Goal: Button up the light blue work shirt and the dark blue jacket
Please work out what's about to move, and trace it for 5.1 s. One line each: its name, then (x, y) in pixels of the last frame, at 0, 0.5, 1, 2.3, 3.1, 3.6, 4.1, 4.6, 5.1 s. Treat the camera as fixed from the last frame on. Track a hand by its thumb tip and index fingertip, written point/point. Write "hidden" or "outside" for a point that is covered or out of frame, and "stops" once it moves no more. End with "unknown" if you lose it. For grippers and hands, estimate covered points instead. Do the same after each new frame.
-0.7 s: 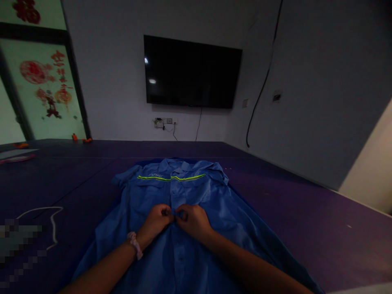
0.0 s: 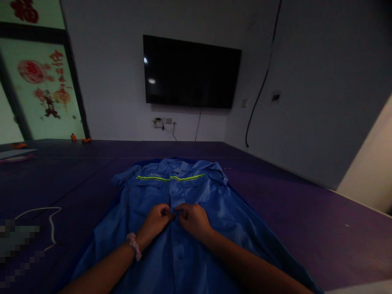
light blue work shirt: (175, 207) (175, 208) (175, 208) (178, 218) stops
left hand: (176, 213)/(170, 217) (177, 209)/(170, 218) (177, 210)/(171, 218) (167, 258)/(174, 255) (179, 269)/(180, 261) (179, 259)/(178, 256) (181, 241)/(177, 239) stops
right hand: (181, 216)/(175, 211) (178, 217)/(174, 213) (178, 218)/(174, 213) (170, 267)/(189, 260) (190, 262)/(198, 260) (183, 256)/(192, 249) (182, 247)/(192, 244) (182, 239)/(188, 244) (184, 244)/(185, 243)

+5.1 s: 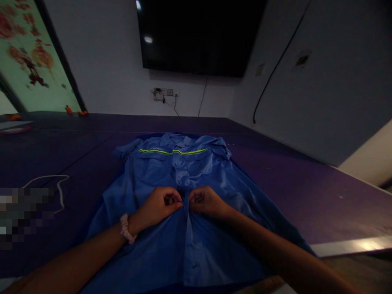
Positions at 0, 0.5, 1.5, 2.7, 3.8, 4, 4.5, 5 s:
left hand: (183, 205)/(181, 205) (182, 207)/(181, 206) (179, 208)/(182, 208) (178, 208)/(174, 217) (179, 206)/(174, 213) (179, 205)/(174, 212) stops

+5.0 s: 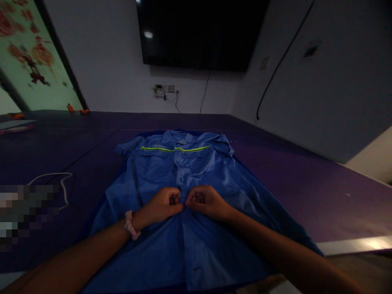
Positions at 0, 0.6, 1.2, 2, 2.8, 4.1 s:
left hand: (182, 208)/(178, 207) (181, 209)/(179, 207) (182, 209)/(180, 208) (181, 209)/(179, 208) (181, 211)/(181, 210) (174, 272)/(184, 277)
right hand: (184, 207)/(189, 206) (184, 209)/(188, 208) (186, 210)/(190, 209) (185, 206)/(190, 207) (184, 205)/(192, 208) outside/(193, 274)

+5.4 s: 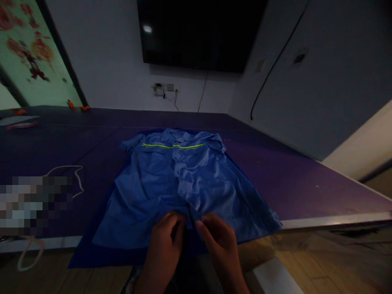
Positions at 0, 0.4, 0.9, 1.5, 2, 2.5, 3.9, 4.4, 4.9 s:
light blue work shirt: (183, 180) (183, 180) (183, 180) (183, 180) (183, 181) (183, 180) (183, 181) (182, 176) (180, 171)
left hand: (182, 222)/(188, 224) (181, 221)/(186, 224) (180, 222)/(187, 222) (176, 228)/(185, 224) (185, 231)/(183, 222) (182, 227)/(184, 223) (182, 233)/(192, 221) (173, 154)/(175, 152) (162, 136)/(163, 132)
right hand: (196, 223)/(197, 226) (190, 227)/(187, 229) (192, 225)/(187, 230) (189, 225)/(189, 230) (193, 228)/(185, 231) (190, 233)/(184, 236) (192, 227)/(192, 237) (205, 189)/(210, 200) (201, 135)/(198, 131)

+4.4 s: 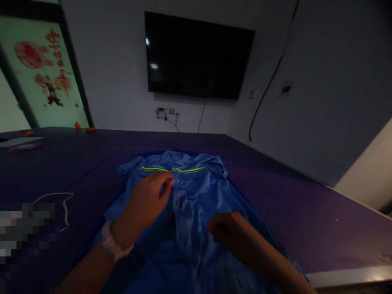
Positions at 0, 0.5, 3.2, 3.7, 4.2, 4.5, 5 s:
light blue work shirt: (181, 211) (180, 198) (292, 199) (273, 192) stops
dark blue jacket with neon stripes: outside outside outside (173, 198) (173, 195) (170, 191) (174, 193)
left hand: (170, 184)/(174, 181) (161, 158)/(163, 154) (216, 150)/(216, 146) (169, 161)/(170, 162) (174, 165)/(174, 168) stops
right hand: (207, 226)/(213, 242) (201, 157)/(198, 153) (280, 187)/(275, 182) unknown

